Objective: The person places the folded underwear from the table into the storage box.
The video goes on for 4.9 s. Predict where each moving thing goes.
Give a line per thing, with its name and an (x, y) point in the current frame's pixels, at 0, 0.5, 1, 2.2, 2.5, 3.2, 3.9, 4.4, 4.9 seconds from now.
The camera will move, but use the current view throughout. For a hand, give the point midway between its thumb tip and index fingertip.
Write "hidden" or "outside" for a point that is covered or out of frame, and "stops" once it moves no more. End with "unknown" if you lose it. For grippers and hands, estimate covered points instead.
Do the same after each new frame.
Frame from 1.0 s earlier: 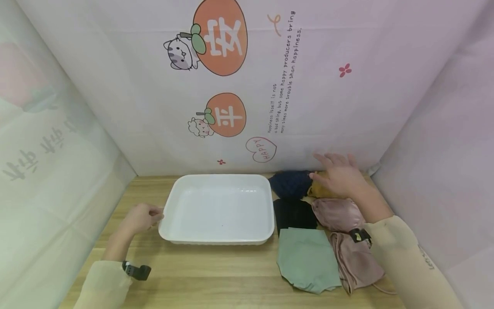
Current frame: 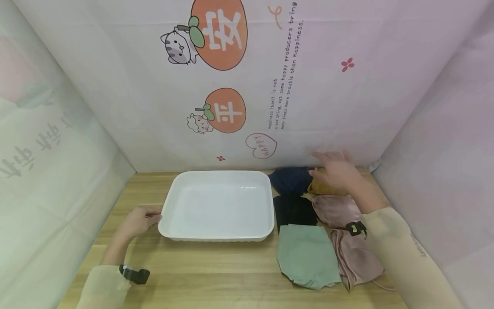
right hand: (315, 162) (316, 163) (314, 165) (309, 167) (309, 169) (307, 171) (306, 175) stops

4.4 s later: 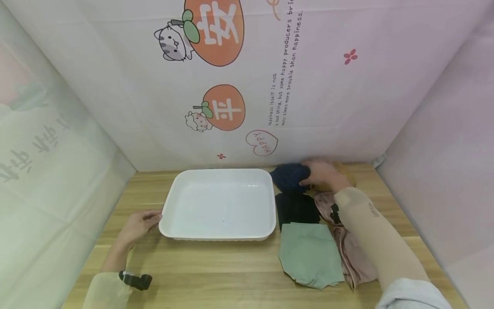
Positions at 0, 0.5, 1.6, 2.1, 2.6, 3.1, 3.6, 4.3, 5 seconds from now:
navy blue fabric face mask: (292, 178) (291, 178) (289, 178) (287, 175) (287, 169) (285, 165) (282, 163) (269, 162) (256, 161)
right hand: (306, 173) (306, 175) (304, 176) (305, 173) (305, 169) (305, 164) (301, 162) (289, 160) (277, 158)

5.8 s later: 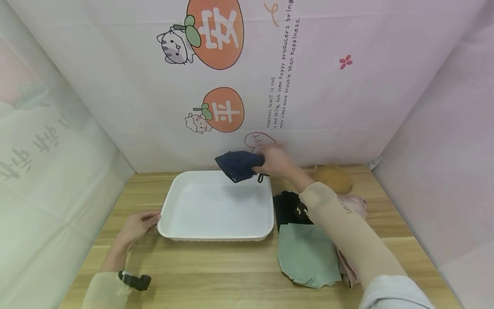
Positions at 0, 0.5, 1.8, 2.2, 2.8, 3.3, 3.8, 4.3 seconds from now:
navy blue fabric face mask: (239, 166) (228, 168) (209, 174) (203, 178) (200, 182) (198, 185) (196, 188) (196, 195)
right hand: (259, 162) (249, 166) (230, 173) (223, 175) (219, 179) (216, 183) (214, 185) (209, 188)

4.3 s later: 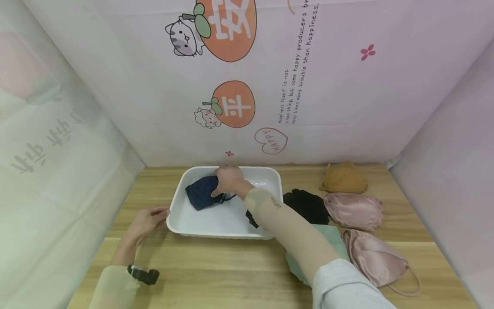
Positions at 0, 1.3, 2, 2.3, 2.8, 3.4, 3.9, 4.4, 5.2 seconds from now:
right hand: (218, 185) (220, 181) (228, 177) (230, 176) (234, 174) (245, 170) (252, 168) (258, 167) (271, 163)

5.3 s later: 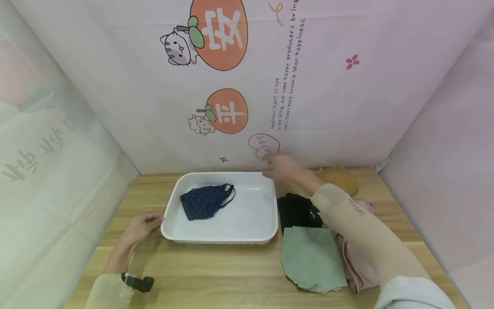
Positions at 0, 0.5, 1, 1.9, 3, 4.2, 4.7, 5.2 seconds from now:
right hand: (267, 166) (274, 165) (279, 163) (292, 161) (311, 160) (328, 163) (338, 167) (343, 171)

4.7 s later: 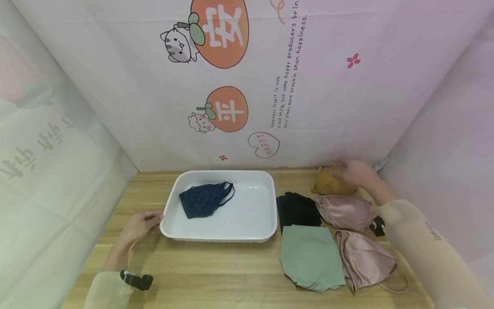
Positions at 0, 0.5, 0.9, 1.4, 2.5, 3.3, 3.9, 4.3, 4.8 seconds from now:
right hand: (337, 166) (342, 171) (343, 173) (346, 176) (346, 179) (342, 179) (341, 181) (341, 186) (344, 181)

